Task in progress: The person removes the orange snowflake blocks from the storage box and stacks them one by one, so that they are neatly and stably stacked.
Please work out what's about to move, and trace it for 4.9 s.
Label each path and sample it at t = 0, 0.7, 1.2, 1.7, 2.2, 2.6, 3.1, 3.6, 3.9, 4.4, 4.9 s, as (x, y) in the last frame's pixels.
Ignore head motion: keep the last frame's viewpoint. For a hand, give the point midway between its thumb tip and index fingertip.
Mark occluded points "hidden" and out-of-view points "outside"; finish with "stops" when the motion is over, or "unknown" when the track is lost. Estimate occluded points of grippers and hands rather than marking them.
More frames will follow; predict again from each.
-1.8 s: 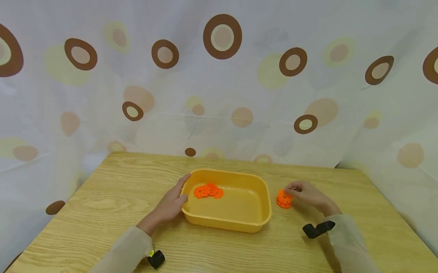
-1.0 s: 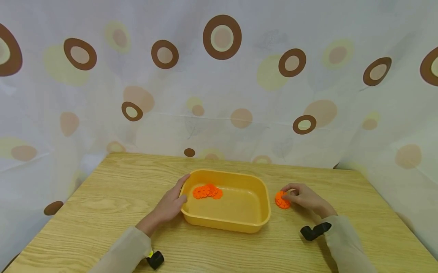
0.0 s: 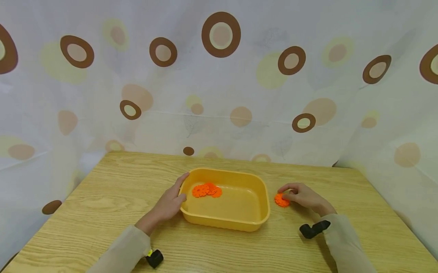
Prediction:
right hand: (282, 193) (282, 190) (283, 182) (279, 179) (277, 176) (274, 174) (266, 170) (257, 166) (256, 166) (251, 165) (246, 165)

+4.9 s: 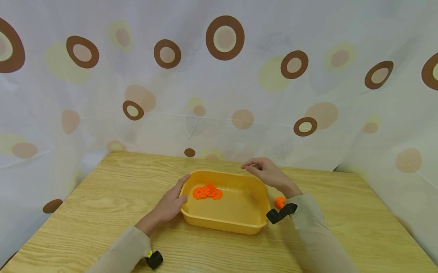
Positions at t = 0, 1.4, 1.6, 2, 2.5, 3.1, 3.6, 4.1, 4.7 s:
right hand: (247, 167) (234, 166) (233, 166) (229, 168) (223, 172) (214, 176) (209, 182) (205, 186) (206, 187)

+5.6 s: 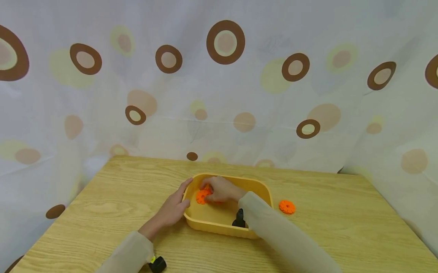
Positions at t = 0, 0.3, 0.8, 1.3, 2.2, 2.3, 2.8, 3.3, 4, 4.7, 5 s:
orange snowflake block: (204, 195) (204, 196) (205, 199) (207, 196) (211, 184) (212, 184) (219, 181) (229, 181) (248, 184) (263, 186) (271, 187)
right hand: (209, 192) (211, 194) (211, 195) (212, 190) (217, 178) (219, 178) (225, 174) (236, 175) (255, 178) (269, 181) (276, 182)

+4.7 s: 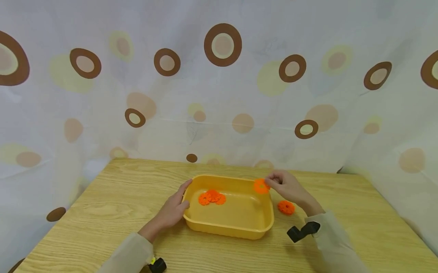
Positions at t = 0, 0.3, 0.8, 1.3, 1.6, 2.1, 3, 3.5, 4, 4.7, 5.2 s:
orange snowflake block: (261, 187) (269, 187) (279, 187) (285, 197) (287, 201) (288, 203) (287, 204) stops
right hand: (267, 182) (275, 182) (284, 183) (290, 191) (291, 193) (291, 196) stops

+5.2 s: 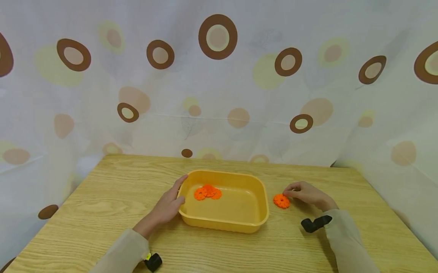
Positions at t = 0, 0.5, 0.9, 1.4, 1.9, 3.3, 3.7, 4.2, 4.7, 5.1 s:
right hand: (285, 192) (284, 181) (281, 173) (267, 169) (259, 167) (240, 165) (233, 166) (224, 170) (215, 181) (211, 184)

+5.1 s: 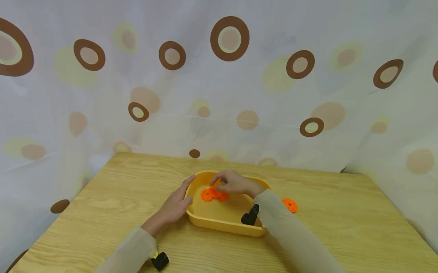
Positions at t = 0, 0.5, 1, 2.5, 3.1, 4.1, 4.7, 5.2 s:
orange snowflake block: (207, 195) (207, 195) (207, 195) (206, 195) (207, 194) (212, 176) (222, 163) (236, 166)
right hand: (218, 186) (214, 189) (215, 191) (214, 193) (214, 191) (218, 175) (229, 164) (242, 166)

